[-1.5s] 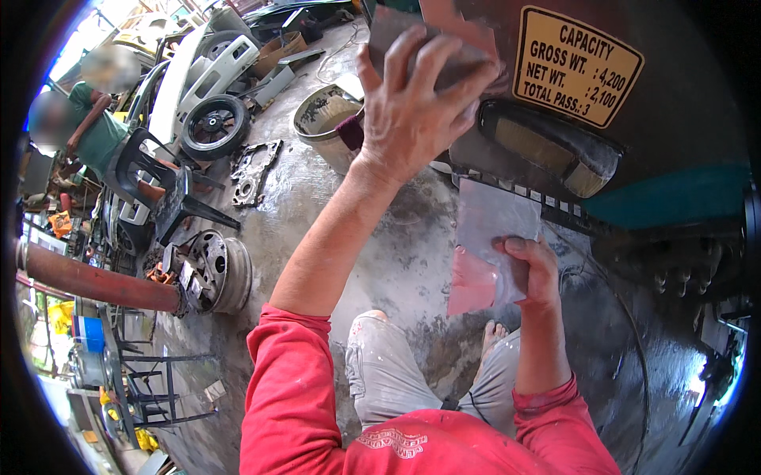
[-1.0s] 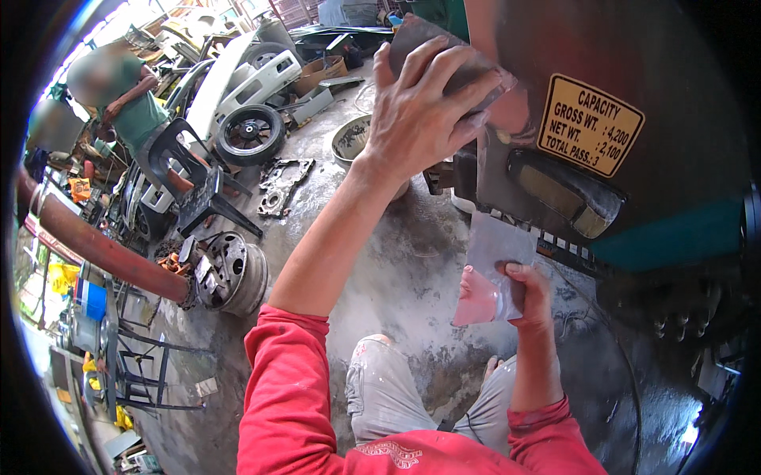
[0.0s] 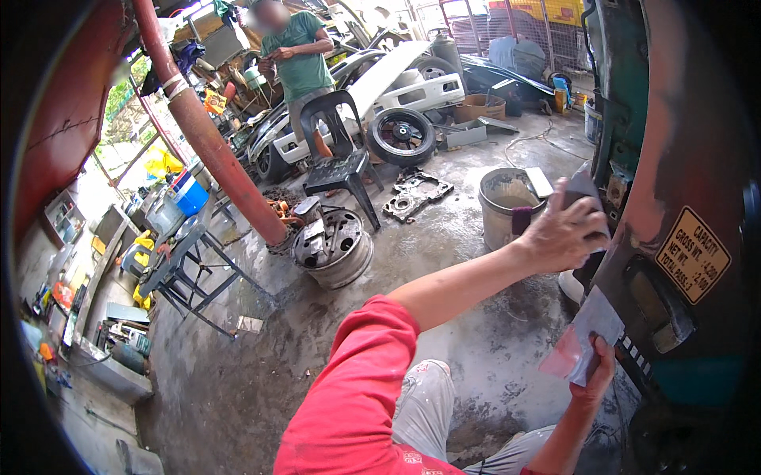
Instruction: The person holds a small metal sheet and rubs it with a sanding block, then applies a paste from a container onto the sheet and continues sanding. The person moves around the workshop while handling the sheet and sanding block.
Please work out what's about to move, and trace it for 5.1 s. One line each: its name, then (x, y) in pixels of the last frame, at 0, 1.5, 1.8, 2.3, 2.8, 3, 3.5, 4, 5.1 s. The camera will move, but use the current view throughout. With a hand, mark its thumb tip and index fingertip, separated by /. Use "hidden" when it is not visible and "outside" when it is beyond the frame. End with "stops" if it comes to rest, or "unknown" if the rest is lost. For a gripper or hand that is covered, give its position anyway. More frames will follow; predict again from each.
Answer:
small metal putty spreader: (585, 204) (516, 299) (608, 131) (628, 144) (630, 90) (635, 126) (625, 94) (608, 101) (644, 49)
metal sheet with pink paste: (585, 338) (594, 324) (566, 321) (570, 320) (567, 320) (567, 319) (567, 321) (573, 324) (563, 316)
left hand: (589, 258)/(608, 241) (507, 334)/(533, 314) (610, 191)/(638, 171) (635, 196)/(656, 176) (645, 140)/(666, 116) (651, 176)/(672, 160) (628, 147)/(657, 128) (616, 151)/(640, 135) (662, 95)/(675, 65)
right hand: (603, 340)/(597, 332) (595, 335)/(591, 322) (570, 329)/(570, 314) (576, 326)/(576, 313) (573, 325)/(572, 313) (574, 325)/(571, 314) (572, 328)/(571, 316) (580, 328)/(577, 317) (570, 322)/(566, 311)

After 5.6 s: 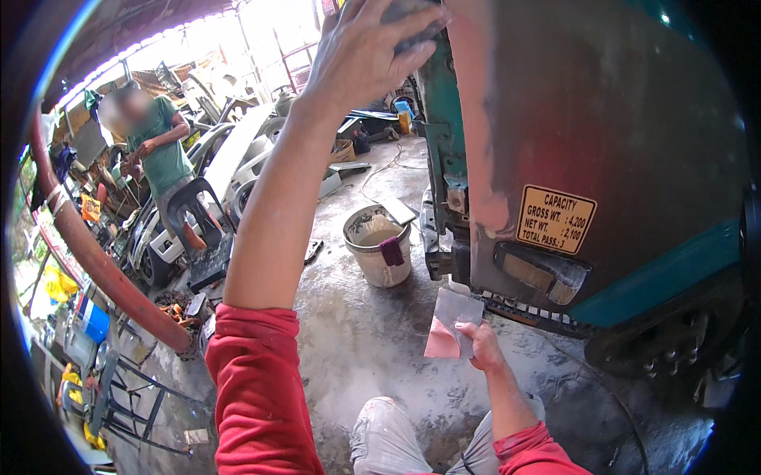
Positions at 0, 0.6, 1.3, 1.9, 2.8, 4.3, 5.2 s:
small metal putty spreader: (407, 21) (418, 130) outside (383, 133) (346, 276) hidden (73, 150)
metal sheet with pink paste: (453, 324) (455, 327) (448, 322) (448, 324) (429, 369) (131, 177) (122, 144)
left hand: (429, 50)/(442, 17) (438, 180)/(461, 156) (465, 18)/outside outside (364, 296)/(372, 279) unknown
right hand: (461, 324)/(454, 318) (463, 327)/(457, 321) (455, 322)/(448, 317) (455, 322)/(448, 319) (435, 355)/(424, 362) (146, 151)/(131, 170) (123, 122)/(134, 133)

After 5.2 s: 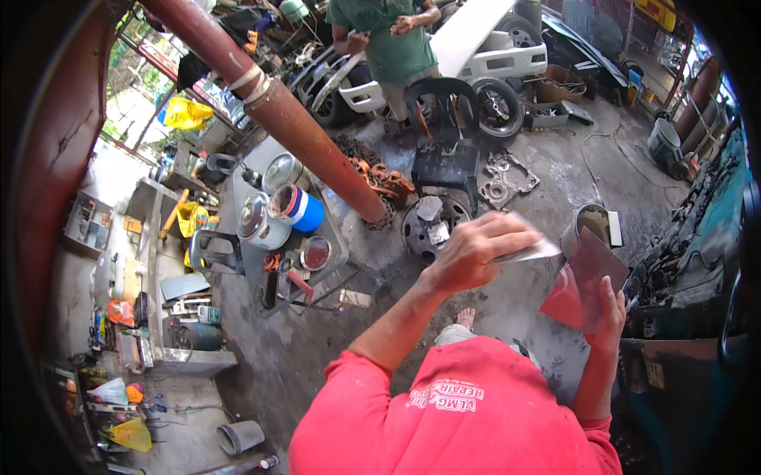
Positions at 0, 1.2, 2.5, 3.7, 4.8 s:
small metal putty spreader: (521, 243) (582, 278) (564, 280) (566, 230) (465, 209)
metal sheet with pink paste: (585, 280) (630, 258) (632, 245) (596, 237) (554, 227)
left hand: (515, 259)/(532, 245) (559, 277)/(573, 270) (552, 280)/(566, 275) (557, 256)/(577, 236) (464, 216)/(469, 199)
right hand: (604, 285)/(598, 279) (641, 266)/(640, 251) (641, 256)/(638, 239) (603, 253)/(590, 238) (566, 228)/(571, 216)

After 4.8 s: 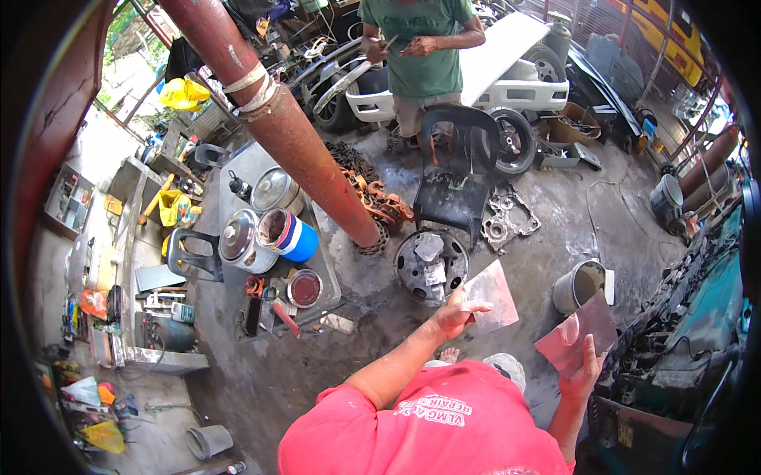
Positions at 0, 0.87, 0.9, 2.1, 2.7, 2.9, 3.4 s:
small metal putty spreader: (490, 297) (593, 235) (591, 231) (583, 175) (583, 151) (587, 206) (597, 172)
metal sheet with pink paste: (577, 335) (620, 198) (621, 195) (606, 205) (614, 193) (616, 201) (618, 201)
left hand: (489, 307)/(495, 284) (591, 249)/(597, 222) (590, 245)/(595, 219) (582, 198)/(597, 182) (581, 173)/(598, 163) (581, 211)/(598, 204) (591, 195)/(606, 179)
right hand: (589, 342)/(594, 324) (634, 196)/(627, 191) (636, 197)/(630, 194) (619, 210)/(608, 197) (627, 192)/(617, 193) (632, 194)/(624, 197) (633, 210)/(623, 197)

